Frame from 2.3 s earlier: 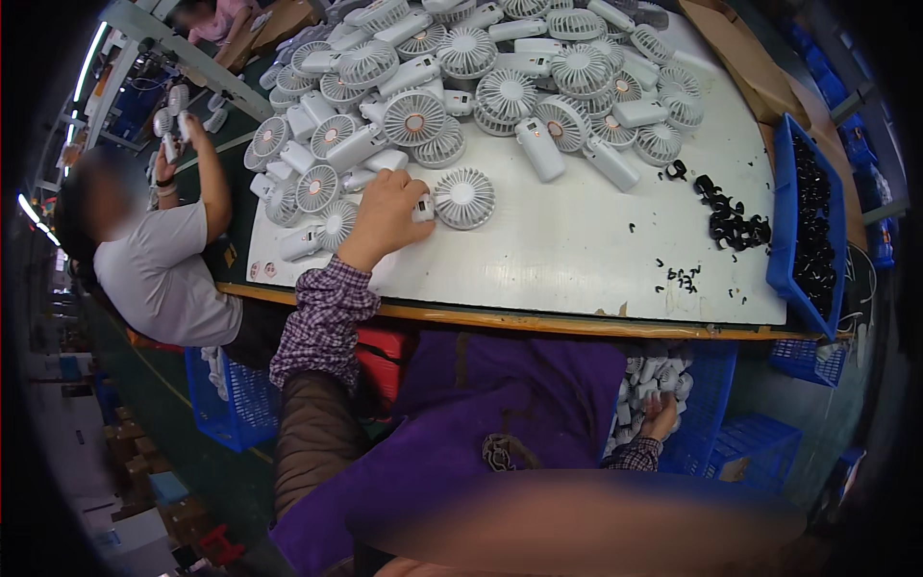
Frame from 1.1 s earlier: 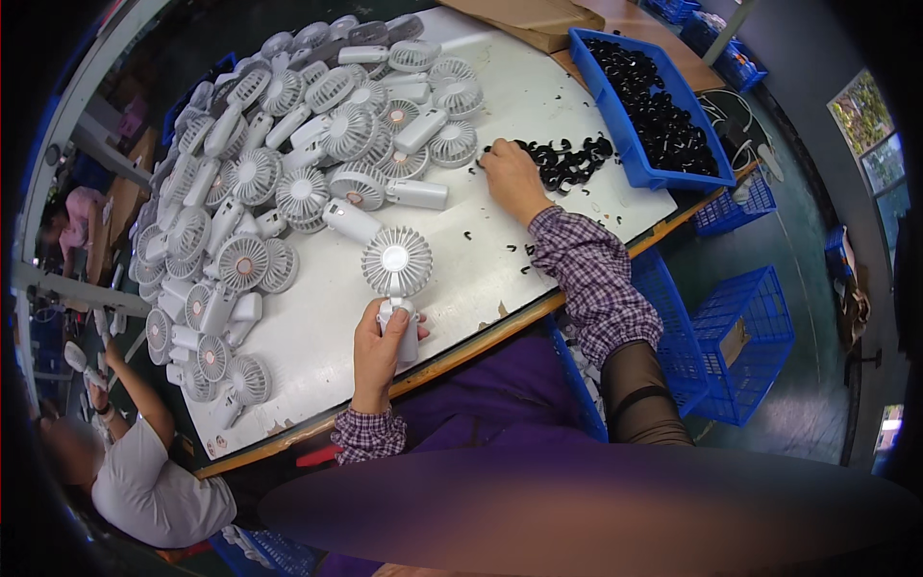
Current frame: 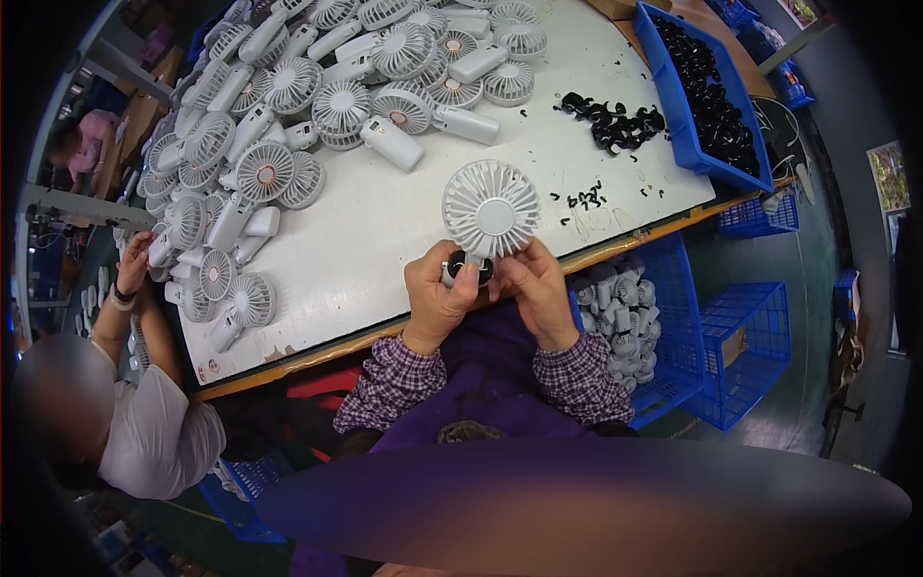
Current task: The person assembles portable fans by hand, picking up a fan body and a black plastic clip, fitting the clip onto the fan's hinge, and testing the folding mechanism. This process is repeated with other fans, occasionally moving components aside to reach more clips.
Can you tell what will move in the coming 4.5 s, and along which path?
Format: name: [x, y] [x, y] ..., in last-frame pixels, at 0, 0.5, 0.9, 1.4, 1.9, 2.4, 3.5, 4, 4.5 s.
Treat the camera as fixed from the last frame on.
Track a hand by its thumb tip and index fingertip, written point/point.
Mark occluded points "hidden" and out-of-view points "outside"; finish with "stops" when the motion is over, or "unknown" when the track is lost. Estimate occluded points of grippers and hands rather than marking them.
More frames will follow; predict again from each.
white handheld fan: [483, 231] [499, 219] [552, 247] [621, 329] hidden hidden hidden hidden hidden
white handheld fan: [363, 124] [363, 124] [363, 124] [366, 124] [464, 241] [497, 264] [443, 243] [487, 215] [500, 229]
black plastic clip: [469, 267] [494, 235] [547, 261] hidden hidden hidden hidden hidden hidden
black plastic clip: hidden hidden hidden hidden hidden hidden [578, 134] [505, 260] [486, 260]
left hand: [473, 259]/[471, 259] [482, 254]/[516, 271] [526, 273]/[552, 284] [392, 125]/[392, 135] [466, 264]/[469, 258] [480, 281]/[476, 283] [428, 260]/[441, 251] [497, 263]/[479, 237] [500, 260]/[484, 256]
right hand: [508, 257]/[507, 244] [518, 200]/[511, 174] [573, 261]/[537, 241] [631, 326]/[627, 329] [595, 248]/[591, 222] [516, 219]/[504, 212] [600, 137]/[600, 137] [525, 272]/[519, 268] [518, 272]/[518, 273]

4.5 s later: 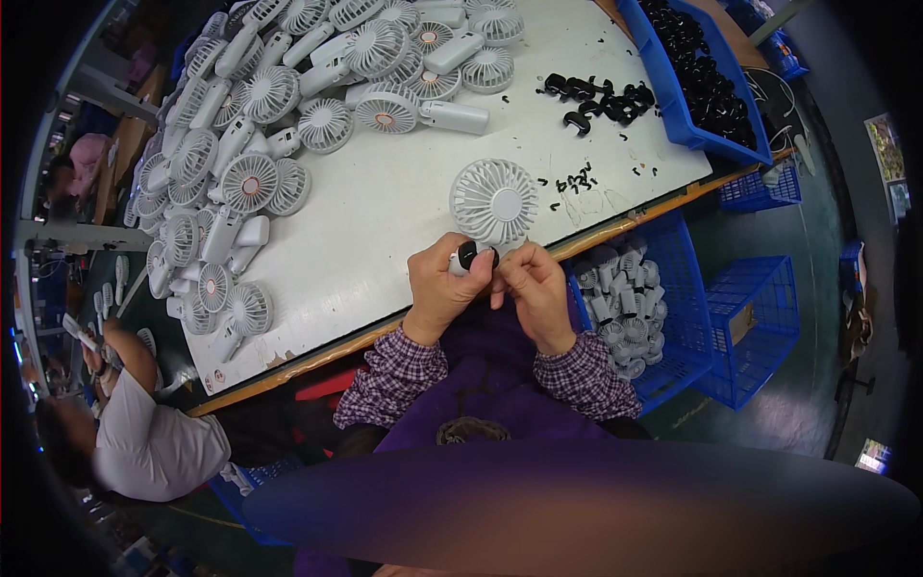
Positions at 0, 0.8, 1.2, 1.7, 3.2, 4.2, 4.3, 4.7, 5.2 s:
white handheld fan: [486, 222] [476, 247] [625, 265] [629, 309] hidden hidden hidden hidden hidden
white handheld fan: [242, 319] [242, 319] [242, 319] [253, 315] [433, 192] [459, 229] [459, 229] [478, 238] [499, 240]
black plastic clip: [476, 254] [480, 257] [631, 264] hidden hidden hidden hidden hidden hidden
black plastic clip: hidden hidden hidden hidden [576, 119] [453, 258] [452, 258] [461, 270] [495, 258]
left hand: [490, 253]/[474, 250] [467, 285]/[506, 307] [400, 310]/[408, 298] [259, 341]/[237, 322] [440, 227]/[440, 210] [462, 257]/[448, 256] [463, 259]/[448, 257] [477, 266]/[460, 265] [480, 242]/[526, 278]
right hand: [510, 263]/[510, 265] [505, 250]/[476, 226] [636, 272]/[605, 246] [641, 301]/[638, 303] [577, 144]/[574, 136] [478, 266]/[477, 278] [478, 267]/[477, 279] [490, 268]/[481, 287] [509, 202]/[509, 172]

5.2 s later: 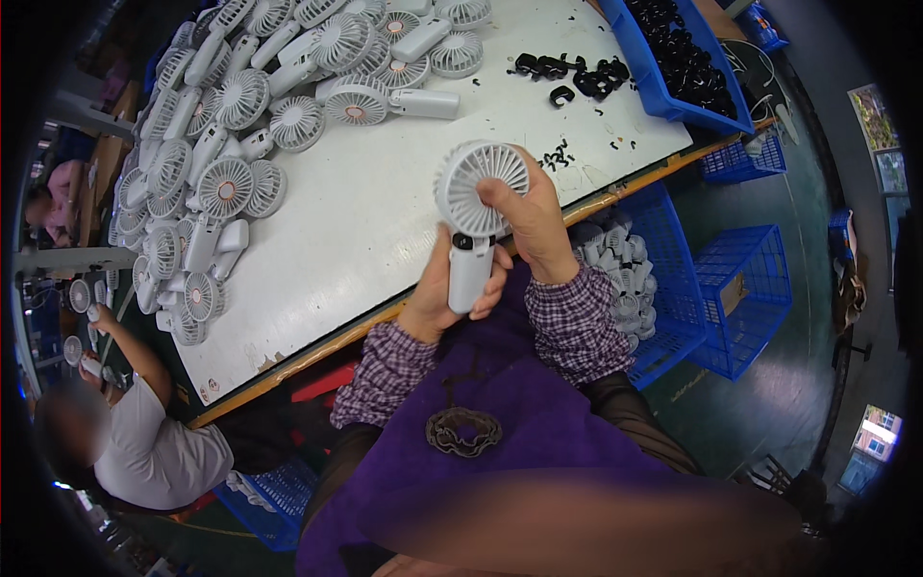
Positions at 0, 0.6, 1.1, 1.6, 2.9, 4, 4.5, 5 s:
white handheld fan: [476, 222] [557, 236] [619, 321] hidden hidden hidden hidden hidden
black plastic clip: [473, 241] [542, 250] hidden hidden hidden hidden hidden hidden
handful of black plastic clips: hidden hidden hidden hidden [649, 31] outside [558, 69] [557, 71]
left hand: [458, 226]/[507, 259] [524, 268]/[558, 286] [443, 198]/[455, 208] [455, 190]/[458, 195] [659, 18]/outside outside [547, 46]/[543, 37] [531, 48]/[530, 38]
right hand: [482, 184]/[482, 153] [563, 250]/[526, 221] [632, 313]/[626, 313] [591, 92]/[610, 70] [651, 57]/[681, 31] [646, 6]/outside [570, 82]/[585, 48] [582, 66]/[594, 24]

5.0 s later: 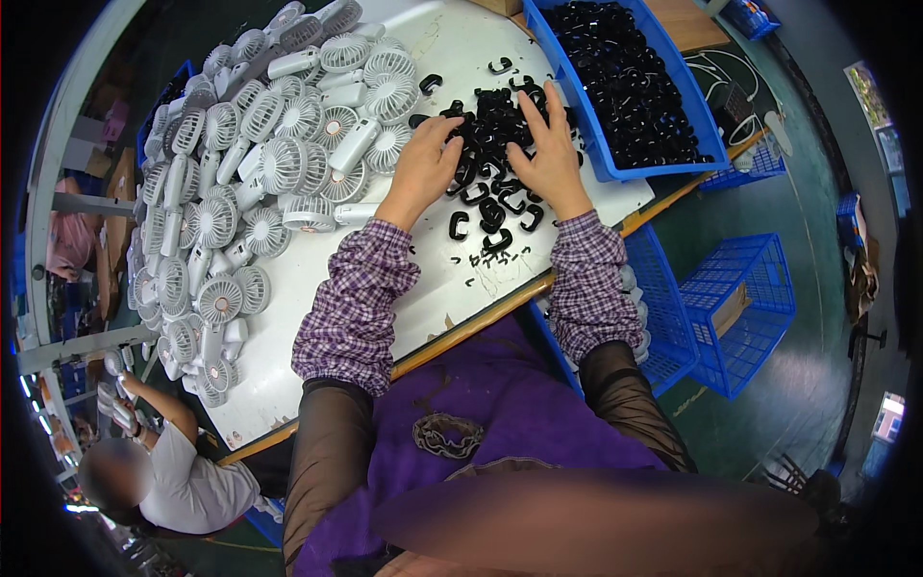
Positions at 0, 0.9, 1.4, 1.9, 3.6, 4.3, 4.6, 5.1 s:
white handheld fan: [333, 213] [330, 225] [388, 347] [382, 348] [401, 316] [587, 335] [584, 322] hidden
white handheld fan: [375, 121] [375, 121] [375, 121] [375, 121] [375, 121] [375, 121] [382, 114] [475, 324]
left hand: [459, 139]/[460, 123] [346, 285]/[348, 274] [403, 361]/[408, 342] [380, 344]/[392, 354] [401, 336]/[438, 347] [402, 171]/[387, 154] [378, 138]/[362, 125] [465, 348]/[453, 317]
right hand: [517, 145]/[525, 95] [375, 240]/[381, 219] [396, 311]/[397, 277] [399, 292]/[405, 284] [432, 282]/[423, 251] [602, 329]/[589, 325] [588, 320]/[589, 320] [482, 319]/[487, 283]

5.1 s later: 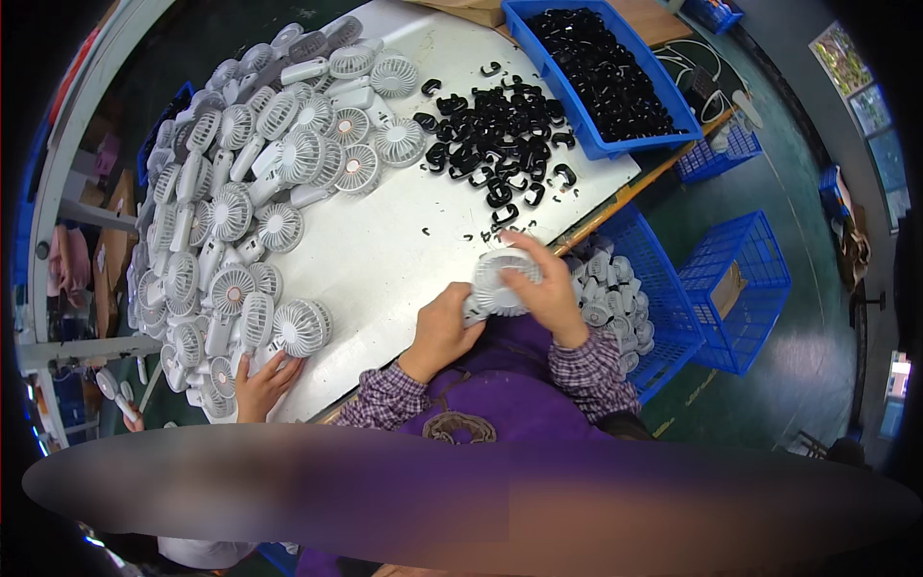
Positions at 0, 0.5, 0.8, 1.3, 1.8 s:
white handheld fan: [495, 288] [424, 289] [406, 246] [430, 250] [447, 267]
black plastic clip: hidden hidden [492, 225] [430, 277] [436, 298]
left hand: [484, 321]/[472, 288] [423, 300]/[427, 309] [413, 275]/[419, 261] [439, 282]/[429, 276] [453, 303]/[446, 282]
right hand: [503, 275]/[503, 242] [506, 241]/[507, 228] [502, 233]/[501, 230] [449, 293]/[448, 293] [460, 267]/[463, 227]

